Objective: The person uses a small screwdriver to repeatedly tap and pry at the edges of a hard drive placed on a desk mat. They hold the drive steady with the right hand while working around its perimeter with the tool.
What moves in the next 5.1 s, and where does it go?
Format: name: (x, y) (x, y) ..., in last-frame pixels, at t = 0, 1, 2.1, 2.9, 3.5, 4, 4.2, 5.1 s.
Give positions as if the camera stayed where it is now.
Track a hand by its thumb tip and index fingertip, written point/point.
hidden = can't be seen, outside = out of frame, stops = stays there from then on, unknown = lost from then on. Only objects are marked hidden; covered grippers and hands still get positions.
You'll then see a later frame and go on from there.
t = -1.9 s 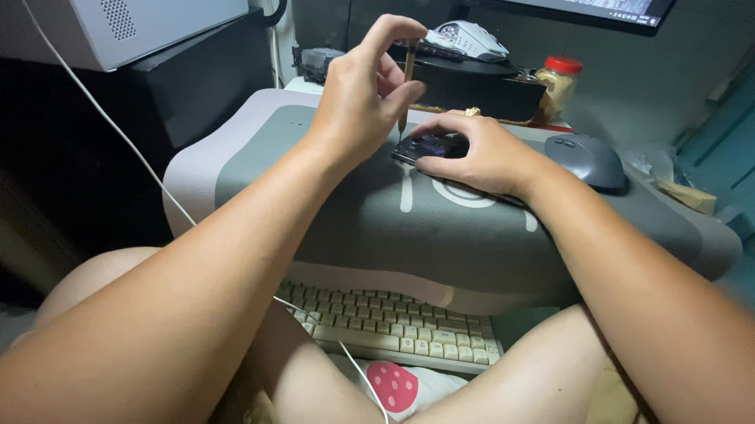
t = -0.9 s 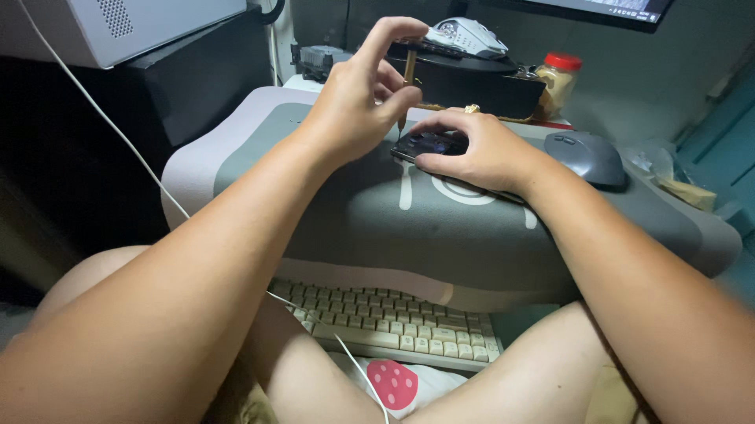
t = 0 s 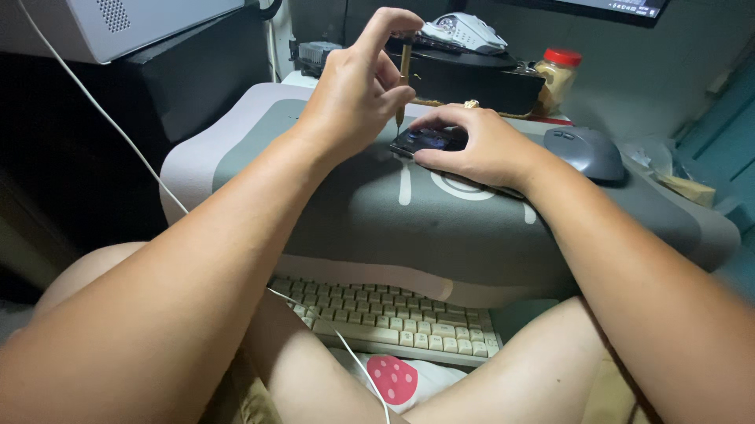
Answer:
small brass screwdriver: (403, 80) (311, 73) (357, 92) (404, 72) (393, 72) stops
left hand: (404, 100)/(421, 33) (310, 73)/(294, 30) (360, 92)/(338, 52) (413, 70)/(433, 23) (395, 70)/(415, 24) (394, 81)/(415, 24) (397, 85)/(420, 22) (398, 98)/(419, 22)
right hand: (418, 158)/(409, 131) (403, 153)/(404, 131) stops

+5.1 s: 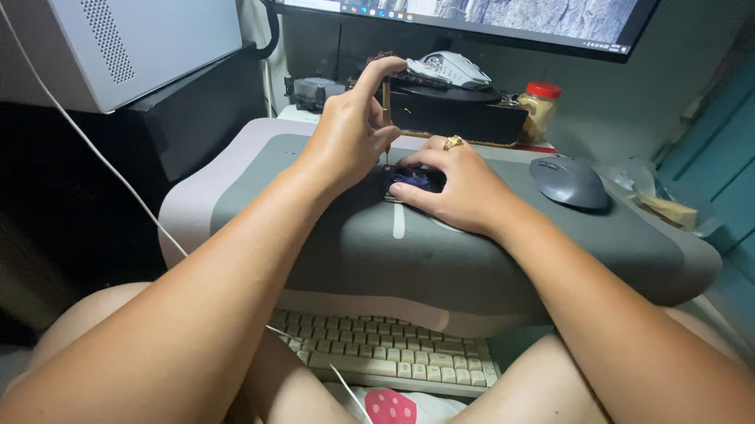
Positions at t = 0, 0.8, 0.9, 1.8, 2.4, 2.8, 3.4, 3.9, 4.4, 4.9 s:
small brass screwdriver: (387, 113) (388, 113) (379, 108) (318, 112) (353, 114) (378, 126) (388, 128) (371, 132) (404, 142) (409, 140)
left hand: (389, 137)/(407, 69) (383, 133)/(408, 68) (372, 126)/(390, 52) (318, 120)/(308, 70) (365, 117)/(333, 70) (391, 126)/(365, 82) (388, 130)/(372, 85) (381, 135)/(361, 90) (402, 140)/(398, 95) (407, 139)/(409, 92)
right hand: (394, 190)/(396, 170) (394, 192)/(395, 171) (393, 196)/(396, 170) (391, 204)/(392, 171) (430, 167)/(412, 162) (465, 163)/(431, 165) (438, 183)/(426, 179) (418, 209)/(420, 181) stops

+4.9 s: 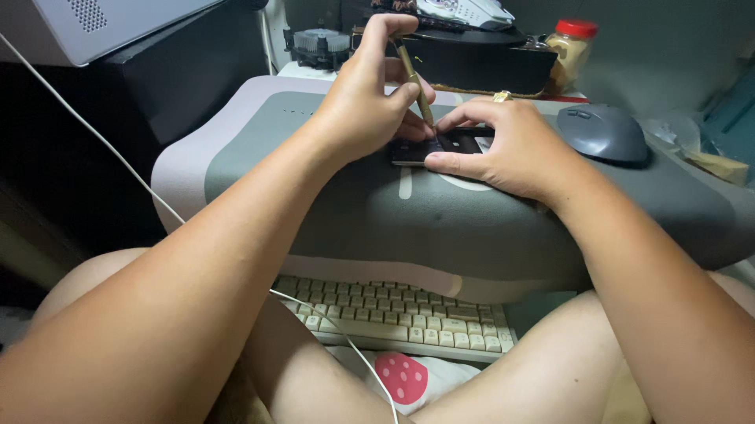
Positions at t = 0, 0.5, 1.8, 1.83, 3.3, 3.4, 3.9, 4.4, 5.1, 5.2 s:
small brass screwdriver: (416, 86) (446, 79) (446, 76) (447, 76) (263, 52) (260, 49) (250, 60) (347, 66) (361, 84) (360, 84)
left hand: (414, 85)/(416, 27) (445, 70)/(489, 10) (440, 78)/(486, 4) (449, 80)/(485, 9) (264, 45)/outside (260, 45)/outside (246, 51)/(227, 10) (348, 64)/(321, 23) (357, 80)/(340, 42) (358, 85)/(341, 41)
right hand: (430, 164)/(435, 136) (430, 163)/(444, 144) (437, 166)/(441, 151) (437, 166)/(443, 151) (431, 166)/(437, 152) (432, 165)/(440, 152) (432, 164)/(440, 146) (429, 166)/(431, 130) stops

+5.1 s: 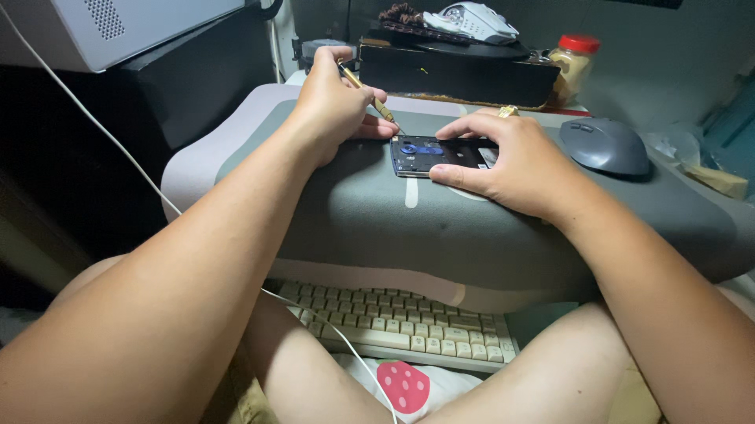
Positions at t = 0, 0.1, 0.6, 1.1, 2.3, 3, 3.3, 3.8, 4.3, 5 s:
small brass screwdriver: (368, 94) (368, 94) (368, 93) (368, 93) (413, 74) stops
left hand: (365, 91)/(349, 54) (365, 96)/(349, 53) (370, 92)/(351, 53) (372, 92)/(351, 51) (433, 77)/(441, 23) (408, 79)/(428, 17) (412, 77)/(435, 17) (420, 81)/(433, 19) (408, 84)/(435, 17) (423, 83)/(432, 21)

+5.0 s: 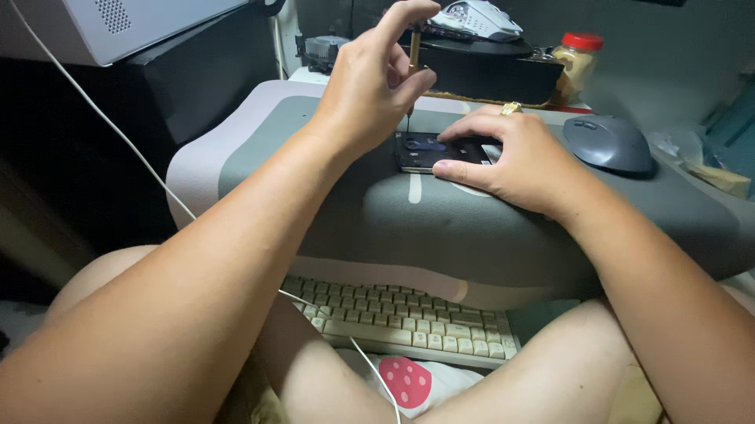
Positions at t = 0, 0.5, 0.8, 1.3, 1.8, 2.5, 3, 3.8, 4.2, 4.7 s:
small brass screwdriver: (413, 73) (410, 70) (282, 36) (278, 63) (276, 63) (381, 83) (391, 91) (391, 91) (392, 88) (423, 73)
left hand: (427, 78)/(437, 16) (410, 82)/(435, 11) (294, 32)/(275, 26) (272, 55)/(259, 11) (270, 57)/(257, 13) (387, 77)/(363, 38) (392, 88)/(376, 45) (394, 88)/(379, 44) (396, 83)/(384, 41) (422, 82)/(448, 18)

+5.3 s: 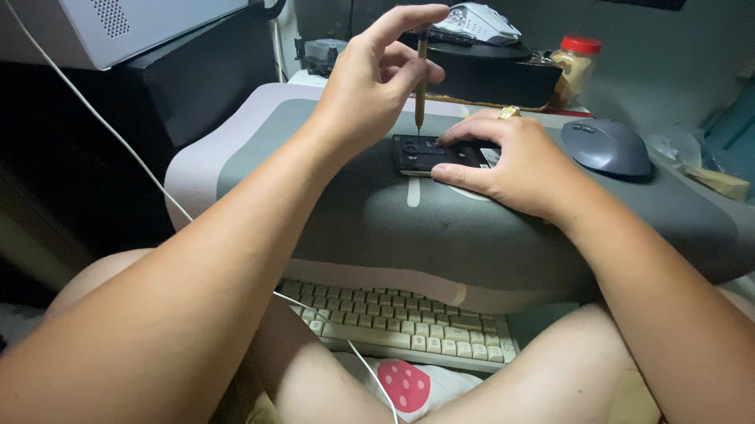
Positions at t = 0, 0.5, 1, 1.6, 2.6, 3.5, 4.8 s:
small brass screwdriver: (421, 78) (422, 78) (424, 78) (424, 81) (426, 84) (428, 82) (284, 72)
left hand: (417, 63)/(447, 14) (415, 70)/(448, 12) (427, 70)/(452, 21) (430, 84)/(455, 19) (409, 88)/(458, 20) (421, 93)/(460, 23) (287, 67)/(269, 21)

